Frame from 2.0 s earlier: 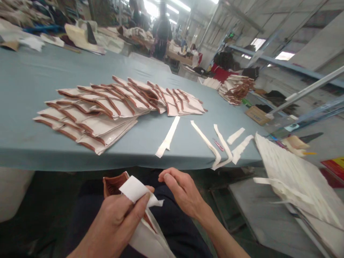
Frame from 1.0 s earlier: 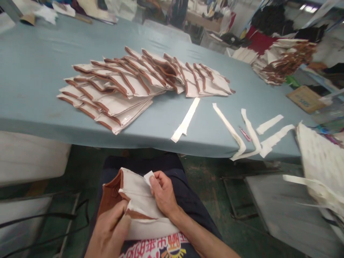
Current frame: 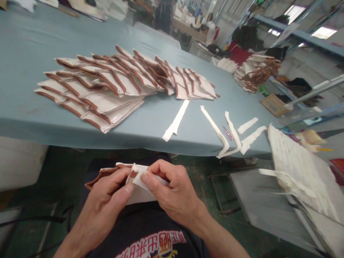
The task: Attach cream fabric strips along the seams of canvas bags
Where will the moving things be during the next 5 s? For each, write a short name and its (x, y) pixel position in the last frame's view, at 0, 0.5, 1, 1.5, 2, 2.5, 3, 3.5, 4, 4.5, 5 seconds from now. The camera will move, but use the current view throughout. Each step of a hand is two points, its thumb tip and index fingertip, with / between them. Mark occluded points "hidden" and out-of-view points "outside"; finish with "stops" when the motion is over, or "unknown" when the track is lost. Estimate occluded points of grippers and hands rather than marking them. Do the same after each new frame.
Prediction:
cream canvas bag with brown lining: (126, 186) (128, 182) (130, 181) (126, 182) (128, 190) (134, 198) (133, 194) (140, 188) (135, 189) (144, 200) (142, 195)
wide cream fabric strip: (142, 176) (141, 172) (140, 168) (138, 169) (136, 179) (139, 192) (148, 183) (148, 171) (147, 185) (149, 193) (151, 207)
left hand: (136, 180)/(141, 184) (137, 181)/(137, 181) (141, 171)/(138, 184) (134, 175)/(137, 187) (127, 188)/(135, 198) (127, 184)/(129, 201) (130, 183)/(135, 188) (141, 169)/(141, 180) (136, 166)/(136, 176) unknown
right hand: (142, 173)/(148, 185) (140, 169)/(147, 180) (140, 168)/(146, 180) (135, 172)/(146, 181) (127, 183)/(149, 187) (128, 174)/(146, 189) (139, 189)/(154, 186) (142, 177)/(154, 179) (158, 200)/(157, 222) (141, 215)/(141, 169) (138, 166)/(159, 180)

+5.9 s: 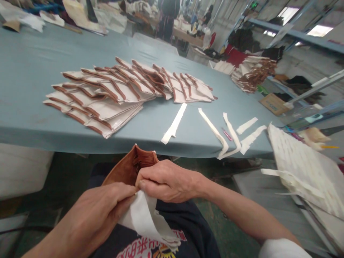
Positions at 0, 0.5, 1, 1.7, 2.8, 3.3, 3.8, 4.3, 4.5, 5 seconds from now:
cream canvas bag with brown lining: (135, 197) (134, 197) (135, 201) (151, 191) (142, 193) (145, 216) (158, 201) (143, 209) (139, 214) (135, 213)
wide cream fabric strip: (143, 216) (152, 213) (150, 221) (172, 213) (178, 235) (160, 215) (96, 254) hidden hidden hidden
left hand: (132, 201)/(136, 198) (122, 201)/(138, 194) (119, 200)/(135, 200) (143, 183)/(135, 202) (160, 225)/(151, 245) unknown
right hand: (141, 186)/(149, 191) (130, 191)/(150, 192) (132, 206)/(144, 200) (151, 193)/(163, 192) (161, 219)/(165, 202) (139, 174)/(136, 190) (176, 175)/(184, 184) (167, 175)/(161, 175) (146, 189)/(150, 185) (141, 184)/(146, 183)

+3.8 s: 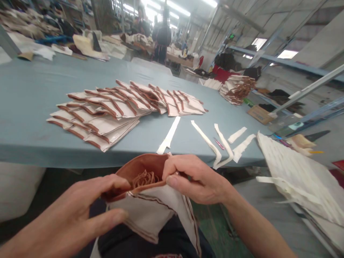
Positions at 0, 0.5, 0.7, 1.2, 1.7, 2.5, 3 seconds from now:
cream canvas bag with brown lining: (150, 204) (138, 217) (134, 221) (130, 221) (128, 220) (131, 217) (135, 216)
right hand: (165, 179)/(174, 189) (160, 183)/(155, 184) (141, 196)/(145, 192) (136, 192)/(141, 191) (136, 191)/(141, 191) (142, 187)/(147, 188) (141, 186)/(143, 186)

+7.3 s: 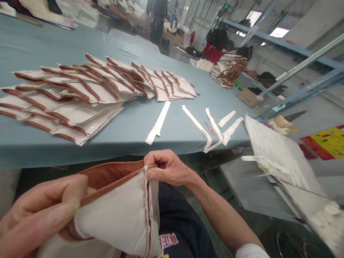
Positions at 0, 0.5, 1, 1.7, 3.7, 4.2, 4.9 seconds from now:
cream canvas bag with brown lining: (118, 211) (103, 213) (143, 200) (144, 202) (136, 217) (138, 217) (140, 219)
right hand: (139, 182)/(153, 174) (138, 166)/(144, 169) (146, 182)/(152, 173) (137, 183)/(148, 174) (132, 180)/(140, 177) (130, 190)/(137, 185) (130, 194)/(138, 189)

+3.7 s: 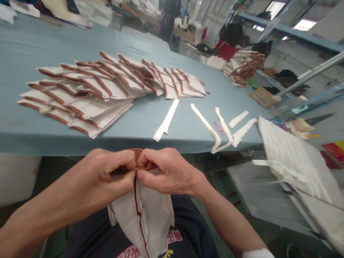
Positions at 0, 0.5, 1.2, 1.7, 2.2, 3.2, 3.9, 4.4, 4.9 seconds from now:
cream canvas bag with brown lining: (142, 209) (144, 210) (146, 212) (143, 208) (145, 205) (143, 205) (153, 207) (150, 209) (139, 195)
right hand: (140, 174)/(147, 171) (137, 182)/(144, 179) (137, 187)/(145, 183) (139, 181)/(146, 179) (141, 174)/(147, 175) (154, 188)/(165, 176) (141, 184)/(152, 175) (138, 178)/(147, 176) (118, 168)/(134, 158)

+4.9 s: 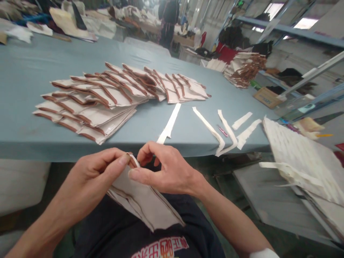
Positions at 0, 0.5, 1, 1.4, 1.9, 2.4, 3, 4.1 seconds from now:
cream canvas bag with brown lining: (145, 199) (145, 190) (132, 171) (149, 190) (156, 184) (158, 180) (159, 176) (156, 176)
wide cream fabric strip: hidden hidden hidden hidden (120, 165) (124, 163) (127, 161) (125, 155)
cream fabric strip: (170, 126) (170, 126) (170, 126) (170, 126) (170, 126) (170, 124) (170, 123) (176, 118)
left hand: (131, 159)/(126, 174) (131, 165)/(135, 177) (123, 170)/(127, 181) (132, 164)/(132, 178) (150, 152)/(148, 161) unknown
right hand: (126, 174)/(140, 163) (133, 183)/(142, 179) (138, 189)/(135, 183) (162, 152)/(164, 146) (163, 138)/(162, 143) (165, 136)/(164, 141) (167, 130)/(166, 134) (187, 96)/(186, 98)

